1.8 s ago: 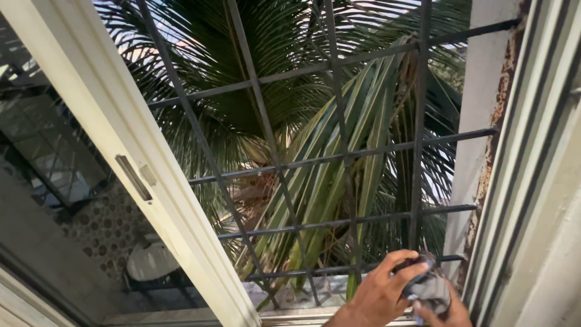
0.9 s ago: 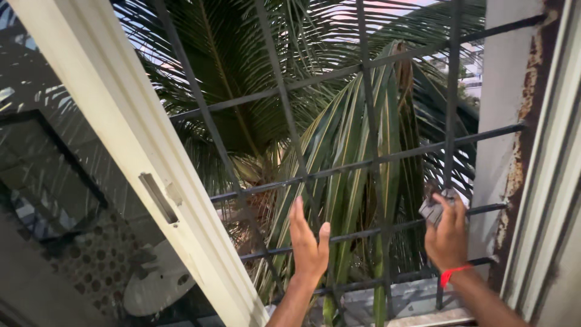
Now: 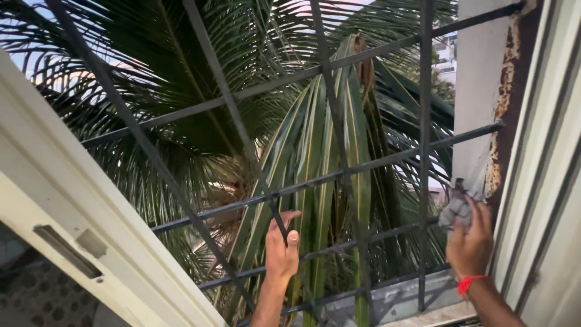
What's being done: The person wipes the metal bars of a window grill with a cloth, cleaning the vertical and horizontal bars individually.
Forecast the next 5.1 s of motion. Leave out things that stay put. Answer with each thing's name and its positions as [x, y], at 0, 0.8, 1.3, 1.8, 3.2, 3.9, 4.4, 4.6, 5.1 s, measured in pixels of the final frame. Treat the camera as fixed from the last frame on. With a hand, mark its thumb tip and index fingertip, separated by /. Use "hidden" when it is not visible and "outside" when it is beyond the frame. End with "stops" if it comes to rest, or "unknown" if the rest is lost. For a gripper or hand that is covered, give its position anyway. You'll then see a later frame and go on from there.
grey checked cloth: [458, 208] [446, 210] [434, 215] [414, 210] [392, 235] [388, 238] [366, 205] [376, 241] [366, 225]
left hand: [294, 235]/[297, 215] [294, 235]/[295, 219] [295, 233]/[287, 224] [300, 236]/[291, 227] [309, 236]/[296, 225] [316, 232]/[302, 224] stops
right hand: [448, 222]/[454, 202] [441, 217]/[448, 205] [441, 224]/[443, 204] [418, 225]/[409, 197] [408, 258]/[386, 226] [398, 253]/[387, 226] [368, 225]/[361, 199] [376, 255]/[363, 229] [371, 243]/[356, 221]

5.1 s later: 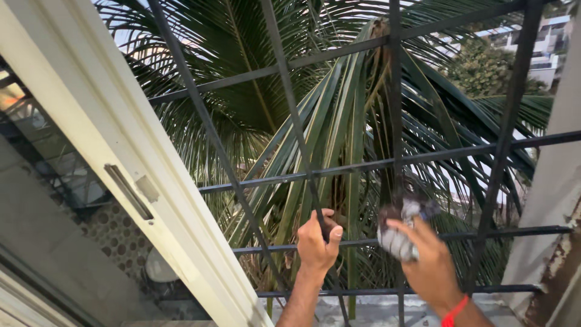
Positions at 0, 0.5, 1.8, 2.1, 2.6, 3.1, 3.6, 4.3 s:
grey checked cloth: [401, 227] [345, 245] [319, 251] [303, 204] [305, 236] [318, 230] [377, 273] [384, 243]
left hand: [342, 227]/[331, 213] [321, 240]/[314, 203] [290, 270]/[282, 230] [286, 265]/[283, 231] [288, 260]/[286, 233] [316, 234]/[310, 219] [333, 261]/[322, 243] [342, 220]/[325, 198]
right hand: [403, 247]/[390, 221] [351, 275]/[329, 239] [321, 261]/[315, 239] [313, 223]/[303, 204] [299, 277]/[292, 262] [300, 275]/[290, 256] [391, 287]/[380, 271] [389, 259]/[384, 226]

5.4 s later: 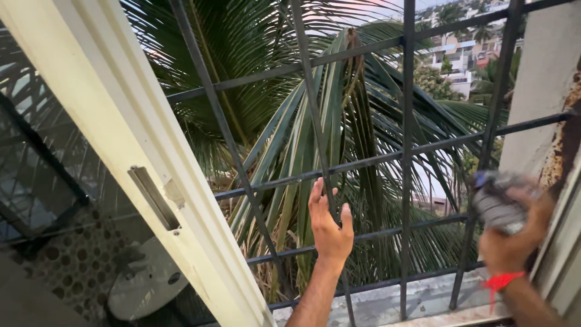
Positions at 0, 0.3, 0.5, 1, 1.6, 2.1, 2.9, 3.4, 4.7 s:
grey checked cloth: [501, 200] [506, 167] [492, 182] [483, 172] [478, 171] [471, 203] [477, 213] [460, 232] [445, 231]
right hand: [490, 213]/[501, 199] [496, 171]/[515, 160] [475, 190]/[509, 169] [464, 183]/[491, 161] [467, 190]/[488, 161] [469, 221]/[477, 192] [480, 236]/[473, 211] [464, 256]/[457, 234] [440, 256]/[434, 235]

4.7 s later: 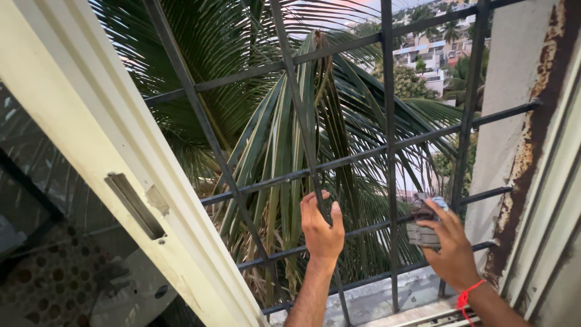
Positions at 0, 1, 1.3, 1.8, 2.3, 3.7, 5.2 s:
grey checked cloth: [426, 223] [469, 212] [467, 209] [469, 214] [425, 218] [435, 230] [388, 241]
right hand: [424, 248]/[416, 228] [477, 226]/[478, 195] [472, 224]/[475, 195] [473, 236]/[475, 205] [422, 252]/[409, 221] [440, 263]/[432, 239] [399, 269]/[383, 238]

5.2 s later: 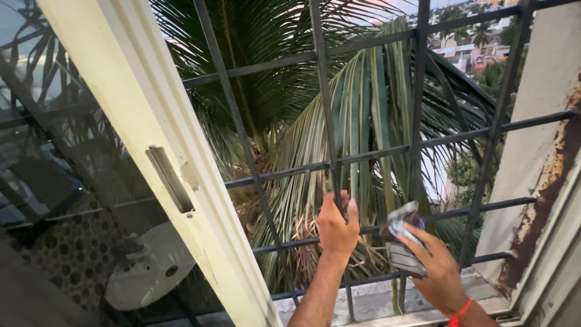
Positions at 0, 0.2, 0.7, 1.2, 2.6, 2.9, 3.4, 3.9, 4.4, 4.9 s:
grey checked cloth: [405, 238] [381, 235] [371, 238] [370, 215] [354, 222] [354, 226] [345, 244] [322, 236] [326, 221] [328, 235]
left hand: [351, 201]/[344, 195] [353, 202]/[344, 194] [355, 210]/[343, 195] [330, 221]/[332, 181] [342, 210]/[325, 181] [352, 207]/[342, 193] [352, 267]/[326, 234] [333, 266]/[331, 235] [346, 246]/[339, 229] [336, 246]/[331, 231]
right hand: [414, 267]/[401, 234] [386, 263]/[372, 229] [376, 265]/[363, 235] [376, 242]/[369, 212] [377, 238]/[368, 226] [361, 250]/[365, 230] [357, 259]/[359, 251] [343, 260]/[337, 250] [445, 235]/[453, 212] [436, 245]/[440, 216]

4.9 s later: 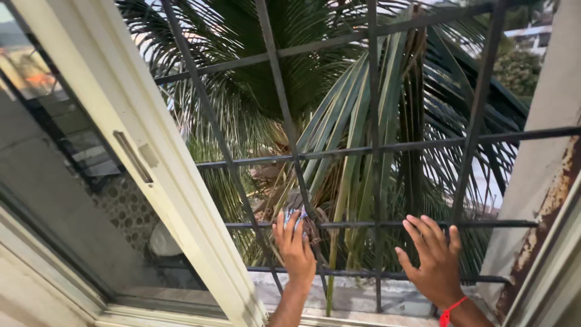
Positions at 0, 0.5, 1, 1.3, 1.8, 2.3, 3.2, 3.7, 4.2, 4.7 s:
grey checked cloth: [297, 220] [284, 207] [301, 211] [302, 211] [288, 211] [298, 213] [297, 217] [312, 183] [313, 188] [313, 212]
left hand: [302, 231]/[301, 217] [290, 227]/[289, 212] [296, 231]/[294, 213] [300, 232]/[294, 213] [292, 230]/[287, 211] [300, 236]/[297, 215] [287, 232]/[288, 216] [319, 196]/[304, 182] [318, 199]/[313, 185] [318, 224]/[318, 212]

